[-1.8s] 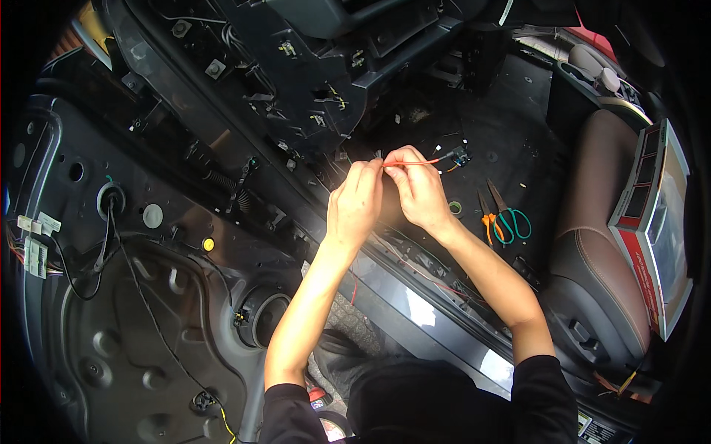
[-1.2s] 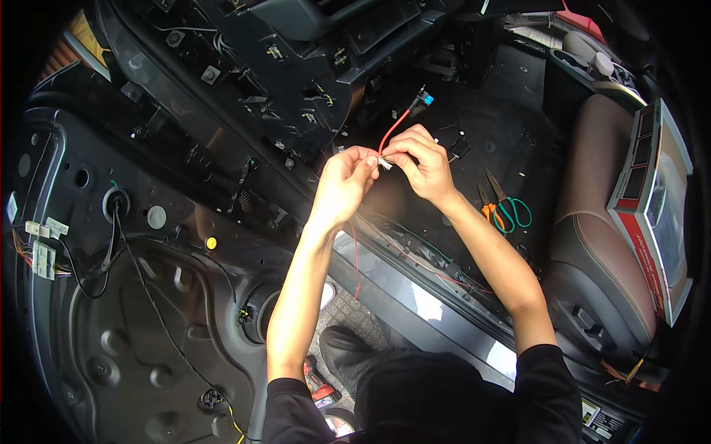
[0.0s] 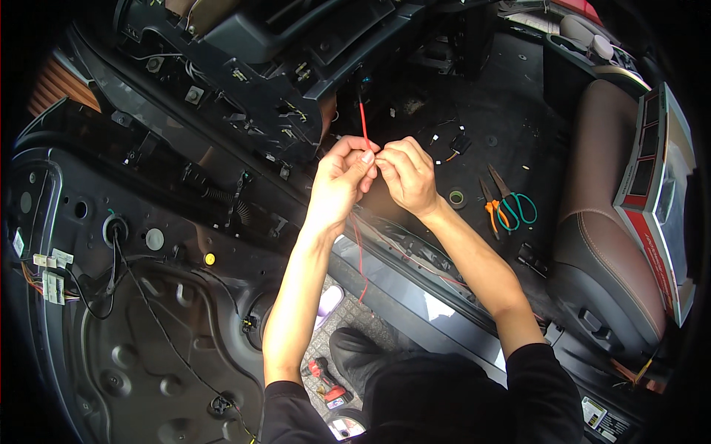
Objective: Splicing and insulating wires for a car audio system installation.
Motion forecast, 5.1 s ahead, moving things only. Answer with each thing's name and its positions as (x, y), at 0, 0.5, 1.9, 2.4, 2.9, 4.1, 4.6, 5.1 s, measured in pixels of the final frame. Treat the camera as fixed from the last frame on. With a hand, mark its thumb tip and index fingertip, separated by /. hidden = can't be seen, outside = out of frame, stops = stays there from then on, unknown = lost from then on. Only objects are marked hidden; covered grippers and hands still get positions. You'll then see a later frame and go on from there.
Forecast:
red and green wires with fuse tap: (369, 149) (368, 159) (355, 177) (350, 174) (348, 175) (348, 184) (344, 207) (356, 201)
left hand: (375, 154)/(380, 149) (368, 163)/(370, 162) (358, 174)/(362, 174) (353, 174)/(356, 172) (352, 176)/(354, 175) (350, 183)/(353, 183) (352, 203)/(348, 196) (349, 208)/(358, 190)
right hand: (377, 164)/(381, 159) (384, 162)/(379, 175) (374, 174)/(373, 179) (368, 180)/(372, 164) (376, 173)/(370, 176) (366, 194)/(369, 191) (463, 196)/(466, 191) (496, 216)/(510, 196)

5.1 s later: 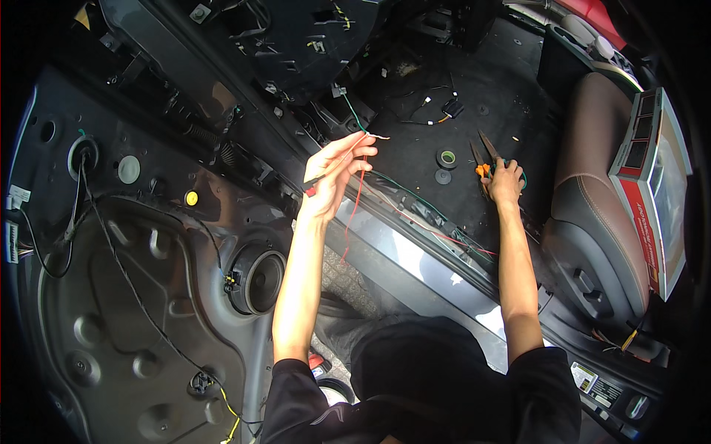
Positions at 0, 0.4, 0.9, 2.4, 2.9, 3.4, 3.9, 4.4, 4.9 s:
red and green wires with fuse tap: (358, 144) (371, 140) (383, 132) (363, 140) (361, 139) (350, 135) (345, 126) (331, 126) (350, 131)
green-handled scissors: (499, 162) (499, 160) (497, 157) (471, 138) (498, 158) stops
left hand: (350, 151)/(361, 134) (365, 134)/(376, 136) (386, 128)/(395, 128) (371, 146)/(365, 139) (376, 153)/(367, 140) (356, 153)/(356, 142) (346, 145)/(343, 140) (331, 141)/(331, 140) (338, 135)/(345, 141)
right hand: (485, 182)/(500, 164) (483, 177)/(504, 158) (482, 172)/(503, 154) (465, 136)/(471, 138) (447, 139)/(448, 133) (354, 123)/(338, 133) (347, 124)/(338, 127) (330, 127)/(324, 131) (441, 159)/(442, 152)

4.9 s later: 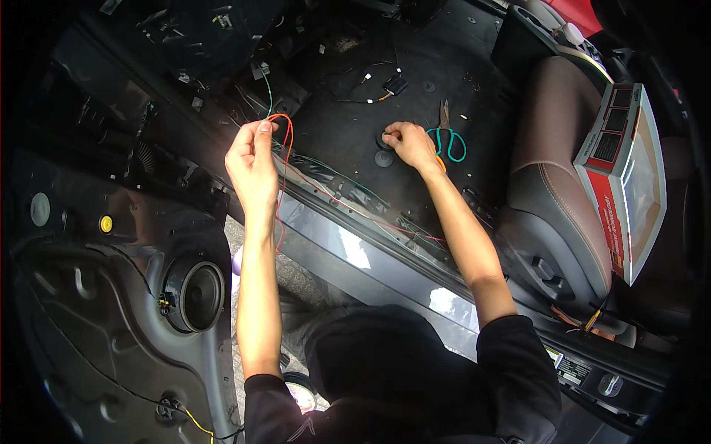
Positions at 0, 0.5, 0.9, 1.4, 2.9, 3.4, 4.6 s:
red and green wires with fuse tap: (278, 119) (296, 138) stops
roll of black electrical tape: (384, 139) (365, 183) (297, 273) (275, 300) (317, 297) (320, 296) (304, 270)
left hand: (264, 125)/(274, 130) (269, 213)/(254, 189) (293, 292)/(278, 272) (269, 317)/(254, 314) (301, 317)/(290, 311) (300, 315)/(292, 308) (291, 282)/(291, 277)
right hand: (382, 140)/(384, 133) (394, 174)/(363, 178) (318, 282)/(300, 256) (291, 305)/(275, 286) (311, 281)/(304, 278) (317, 281)/(306, 283) (320, 292)/(297, 275)

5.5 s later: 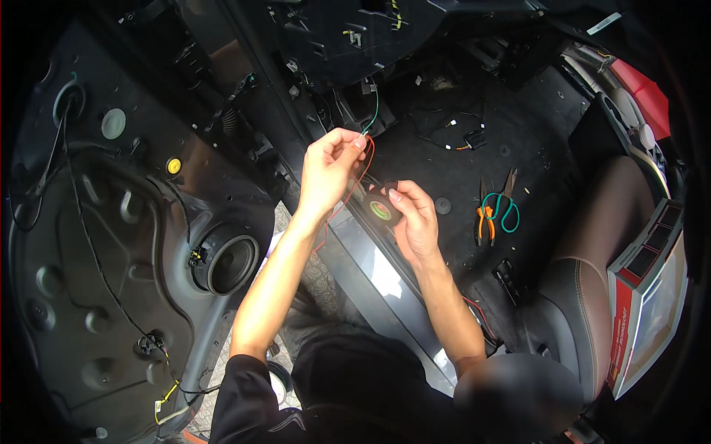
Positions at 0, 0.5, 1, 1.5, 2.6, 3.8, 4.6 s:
red and green wires with fuse tap: (366, 141) (337, 141) (343, 141) (342, 139) (351, 136) hidden (346, 152)
roll of black electrical tape: (382, 208) (353, 168) (351, 171) (350, 167) (314, 140) (318, 143) (355, 193)
left hand: (363, 141)/(365, 142) (318, 158)/(316, 148) (318, 167)/(324, 151) (318, 168)/(327, 146) (327, 166)/(338, 160) (347, 170)/(358, 169) (325, 157)/(333, 147)
right hand: (390, 197)/(383, 189) (348, 166)/(346, 162) (338, 155)/(336, 158) (339, 157)/(340, 155) (334, 155)/(325, 137) (310, 146)/(298, 112) (363, 168)/(346, 168)

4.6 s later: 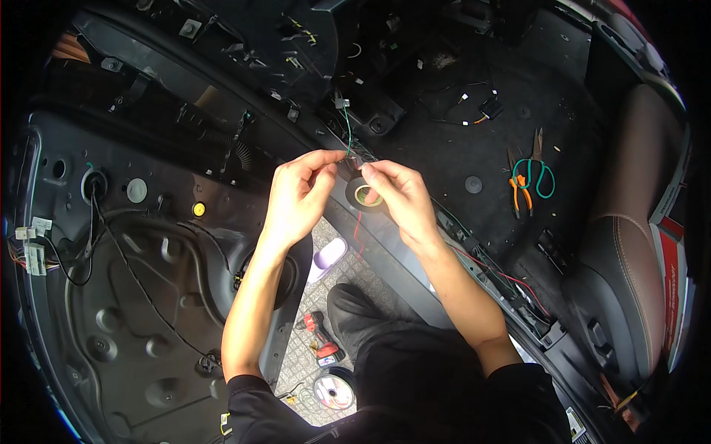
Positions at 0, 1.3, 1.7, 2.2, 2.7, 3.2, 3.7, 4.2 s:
red and green wires with fuse tap: (351, 159) (336, 150) (335, 143) (336, 153) (342, 152) (345, 152) (342, 145) (332, 140)
roll of black electrical tape: (367, 195) (310, 158) (303, 154) (296, 146) (365, 155) (351, 168) (350, 173) (340, 166)
right hand: (366, 171)/(354, 174) (337, 164)/(327, 146) (347, 148)/(327, 121) (308, 156)/(297, 115) (377, 149)/(363, 126) (355, 172)/(356, 157) (349, 169)/(343, 147) (343, 156)/(336, 130)

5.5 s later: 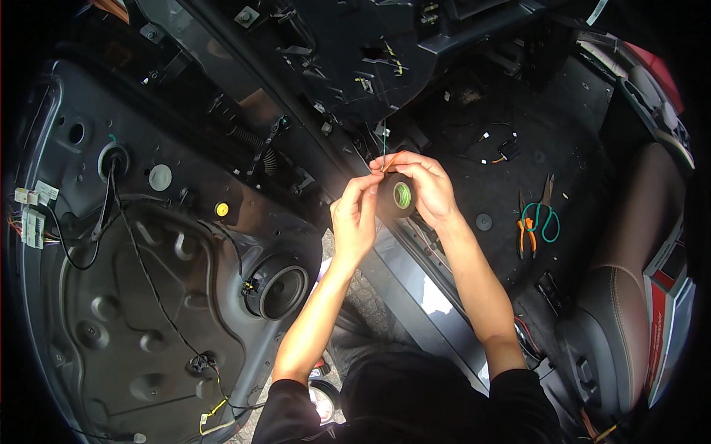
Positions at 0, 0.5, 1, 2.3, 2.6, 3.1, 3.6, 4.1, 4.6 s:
roll of black electrical tape: (398, 195) (366, 174) (393, 193) (369, 196) (403, 200) (367, 185) (397, 198) (394, 192) (364, 203)
left hand: (373, 188)/(375, 177) (371, 188)/(373, 188) (381, 194)/(378, 177) (382, 201)/(385, 192) (377, 199)/(379, 186) (373, 200)/(378, 199) (381, 205)/(377, 185) (377, 204)/(378, 196) (380, 205)/(384, 199)
right hand: (400, 169)/(382, 164) (383, 178)/(373, 165) (382, 182)/(376, 169) (381, 188)/(376, 175) (409, 202)/(402, 187) (386, 184)/(380, 177) (385, 195)/(392, 168) (400, 190)/(394, 183) (382, 192)/(374, 181)

